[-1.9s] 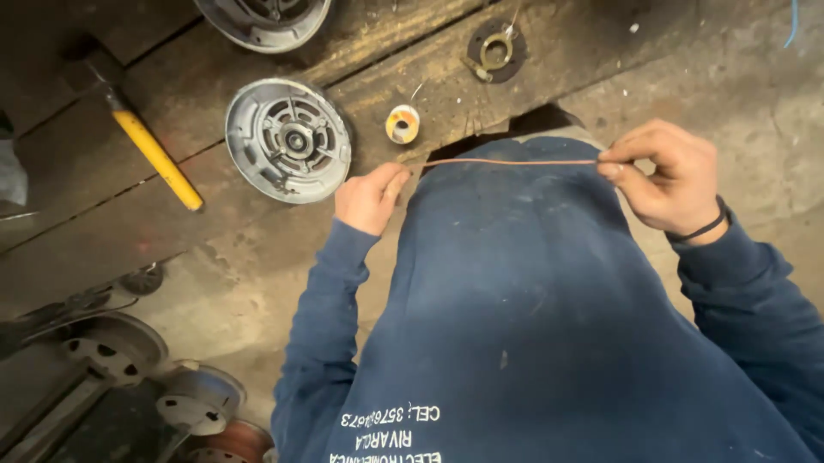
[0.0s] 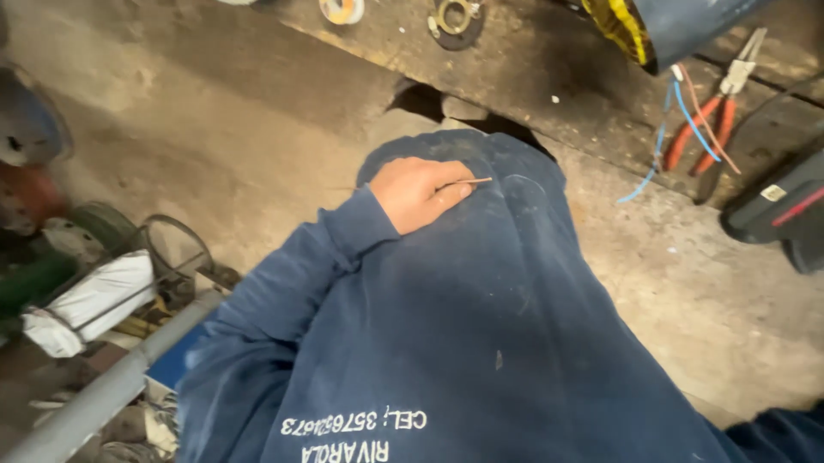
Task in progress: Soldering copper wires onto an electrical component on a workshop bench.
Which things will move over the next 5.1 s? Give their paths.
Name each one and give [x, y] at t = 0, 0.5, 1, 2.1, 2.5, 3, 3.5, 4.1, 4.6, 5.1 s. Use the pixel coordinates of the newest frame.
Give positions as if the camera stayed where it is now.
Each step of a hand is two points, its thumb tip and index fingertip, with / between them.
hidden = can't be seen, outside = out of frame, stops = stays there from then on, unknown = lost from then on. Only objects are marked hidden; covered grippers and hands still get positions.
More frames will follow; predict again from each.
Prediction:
brown insulated copper wire: [444, 186] [432, 189] [443, 175] [387, 152] [376, 150] [382, 153] [362, 154] [362, 152] [307, 101] [303, 101]
dark-handled cutting pliers: hidden hidden hidden [452, 157] [444, 148] [450, 158] [433, 161] [431, 162] [427, 161] [424, 163]
left hand: [467, 192]/[471, 187] [459, 193]/[462, 188] [451, 184]/[452, 179] [406, 156]/[428, 159] [399, 152]/[417, 159] [405, 160]/[420, 161] [401, 164]/[396, 194] [399, 165]/[387, 195] [400, 179]/[398, 175] [394, 182]/[396, 171]
right hand: [685, 21]/[706, 3] [755, 106]/[785, 88] [800, 181]/outside [450, 161]/[462, 113] [437, 155]/[447, 107] [440, 158]/[451, 123] [395, 163]/[435, 107] [397, 163]/[426, 115] [399, 161]/[420, 107] [394, 164]/[413, 111]

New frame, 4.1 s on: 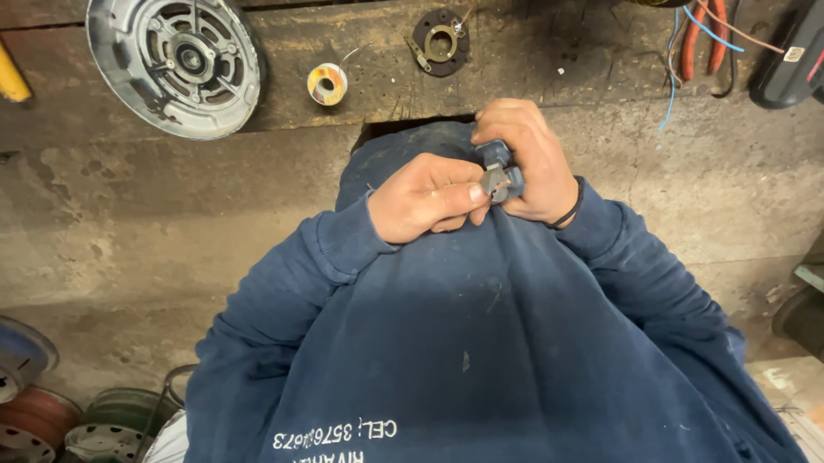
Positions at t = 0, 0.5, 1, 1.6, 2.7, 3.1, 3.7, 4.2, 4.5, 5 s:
brown insulated copper wire: [438, 193] [368, 168] [367, 169] [385, 182] [397, 188] [432, 185] [528, 251] [462, 209] [506, 222] [530, 221]
dark-handled cutting pliers: [498, 175] [496, 175] [495, 179] [497, 174] [522, 207] [554, 236] [749, 431] [599, 159] [620, 113] [673, 121]
left hand: [482, 190]/[475, 222] [483, 202]/[476, 199] [479, 207]/[479, 196] [483, 195]/[483, 216] [505, 233]/[497, 237] [524, 274]/[530, 270] [521, 255]/[505, 262] [549, 243]/[561, 232] [508, 229]/[512, 221] [528, 229]/[529, 232]
right hand: [462, 188]/[479, 134] [464, 186]/[473, 130] [462, 190]/[468, 136] [459, 187]/[473, 131] [487, 212]/[503, 181] [492, 237]/[514, 213] [731, 425]/[735, 410] [576, 165]/[593, 139] [612, 140]/[612, 109] [554, 217]/[549, 209]

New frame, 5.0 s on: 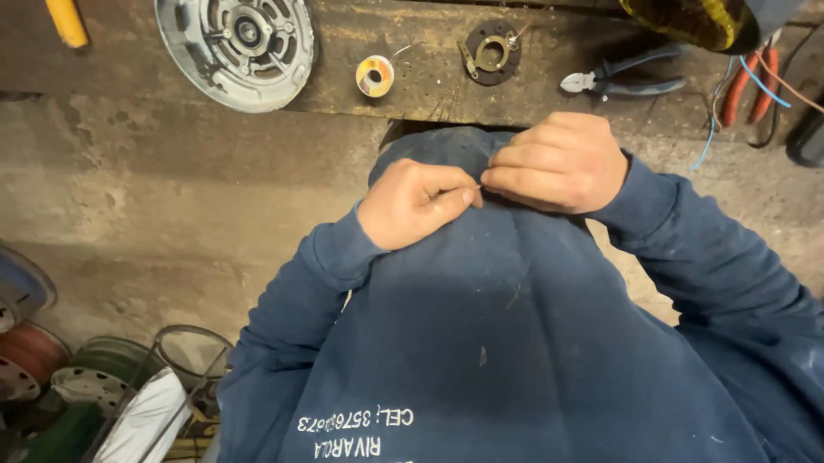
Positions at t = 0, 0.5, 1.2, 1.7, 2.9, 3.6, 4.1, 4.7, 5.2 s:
brown insulated copper wire: [471, 188] [474, 154] [367, 144] [484, 157] [471, 145] [481, 144] [372, 160] [487, 148] [488, 152]
left hand: [469, 197]/[473, 201] [462, 151]/[472, 137] [476, 160]/[491, 137] [483, 158]/[484, 151] [473, 154]/[477, 139] [476, 151]/[473, 143] [479, 154]/[484, 148] [482, 151]/[480, 153] [485, 152]/[470, 162]
right hand: [495, 185]/[487, 173] [489, 153]/[489, 158] [503, 154]/[512, 150] [499, 157]/[510, 152] [486, 149]/[493, 143] [490, 150]/[501, 124] [507, 137]/[501, 159] [494, 138]/[505, 142] [491, 157]/[500, 147]

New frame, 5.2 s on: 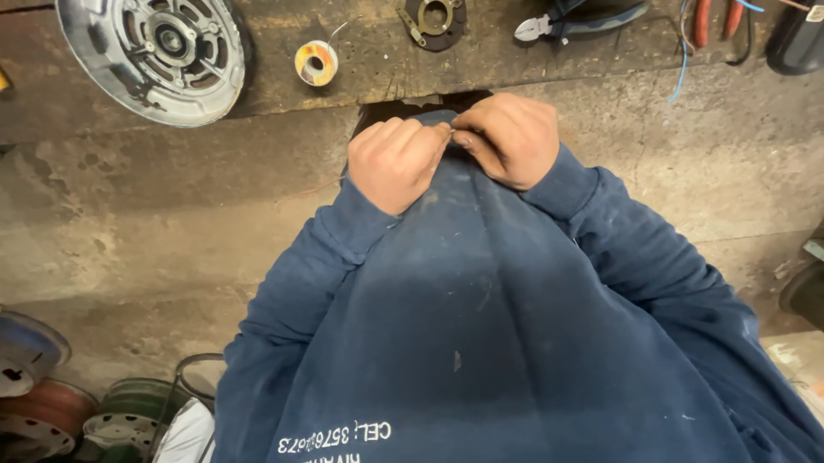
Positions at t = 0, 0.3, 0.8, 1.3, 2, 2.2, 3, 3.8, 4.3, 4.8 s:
brown insulated copper wire: [451, 131] [450, 134] [451, 136] [333, 150] [331, 140] [464, 140] [475, 129] [240, 60] [277, 102] [227, 86]
black soldering gun: [798, 39] [798, 39] [798, 39] [798, 39] [798, 39] [798, 39] [806, 80] [761, 199] [571, 286] [617, 235]
round black component with brass ring: [435, 17] [435, 17] [435, 17] [435, 17] [435, 17] [435, 17] [435, 17] [435, 17] [435, 17] [377, 13]
left hand: [447, 131]/[433, 145] [445, 134]/[434, 149] [445, 140]/[437, 139] [442, 139]/[440, 139] [440, 144]/[448, 127] [455, 151]/[460, 134] [472, 142]/[473, 129] [400, 93]/[407, 73] [410, 103]/[426, 67] [395, 53]/outside
right hand: [454, 135]/[462, 123] [454, 139]/[466, 134] [461, 145]/[462, 126] [463, 127]/[469, 154] [464, 112]/[473, 145] [487, 109]/[498, 127] [779, 118]/outside [659, 194]/[694, 187] [508, 244]/[536, 243] [545, 208]/[567, 206]

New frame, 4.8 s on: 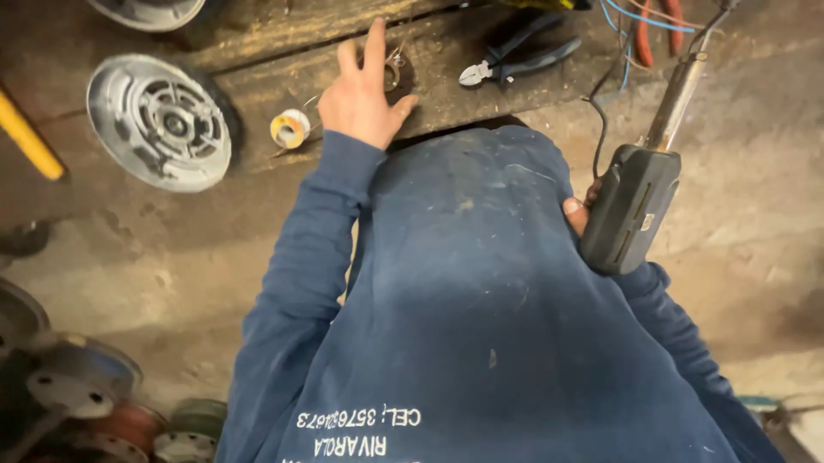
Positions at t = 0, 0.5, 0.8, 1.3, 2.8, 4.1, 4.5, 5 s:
brown insulated copper wire: [286, 154] [299, 137] [310, 122] [339, 83] [300, 92] stops
black soldering gun: [631, 208] [653, 193] [652, 196] [650, 195] [575, 160] [531, 178] [470, 188] [482, 154]
small solder wire spool: [290, 129] [290, 129] [290, 129] [290, 129] hidden [401, 187] [427, 178] [431, 155]
round black component with brass ring: [390, 73] [378, 49] [352, 24] [356, 33] [356, 33] [356, 33] [356, 33] hidden
left hand: [410, 98]/[375, 22] [387, 75]/outside [347, 48]/outside [450, 166]/[449, 155] [338, 96]/[328, 78] [393, 211]/[390, 145] [426, 204]/[421, 157] [427, 216]/[423, 204]
right hand: [570, 201]/[592, 195] [583, 192]/[602, 186] [582, 197]/[600, 194] [588, 219]/[605, 206] [574, 226]/[557, 172] [501, 200]/[489, 154] [458, 202]/[449, 144] [454, 185]/[450, 128]

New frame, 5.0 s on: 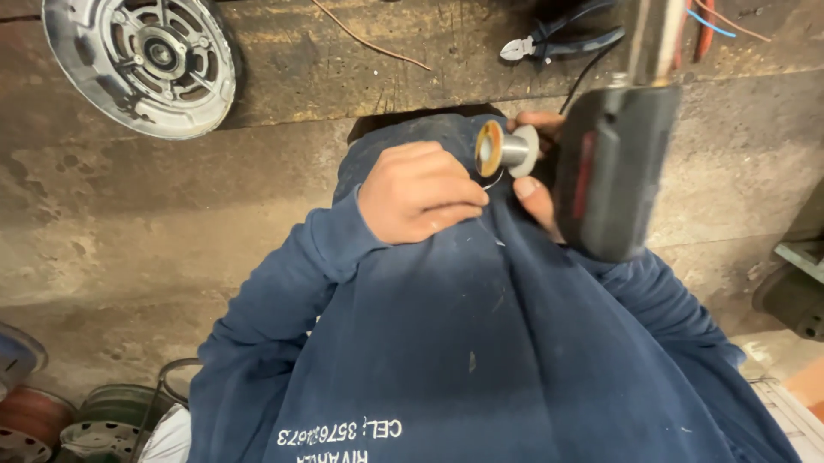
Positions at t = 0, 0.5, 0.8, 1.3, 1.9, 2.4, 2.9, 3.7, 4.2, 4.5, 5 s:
black soldering gun: [615, 170] [584, 207] [573, 206] [575, 189] [612, 191] [615, 167] [609, 150] [614, 146] stops
small solder wire spool: [506, 150] [482, 190] [479, 192] [486, 171] [383, 117] [316, 82] stops
left hand: [473, 212]/[475, 199] [411, 82]/[430, 86] [417, 53]/[441, 67] [479, 200]/[490, 120] [338, 90]/[337, 72] [401, 77]/[401, 48] [401, 69]/[403, 59] [408, 75]/[405, 67] stops
right hand: [513, 186]/[524, 126] [501, 218]/[496, 162] [501, 215]/[489, 164] [508, 199]/[502, 143] [560, 231]/[552, 179] [587, 228]/[563, 192] [600, 212]/[562, 184] [604, 207]/[569, 181] stops

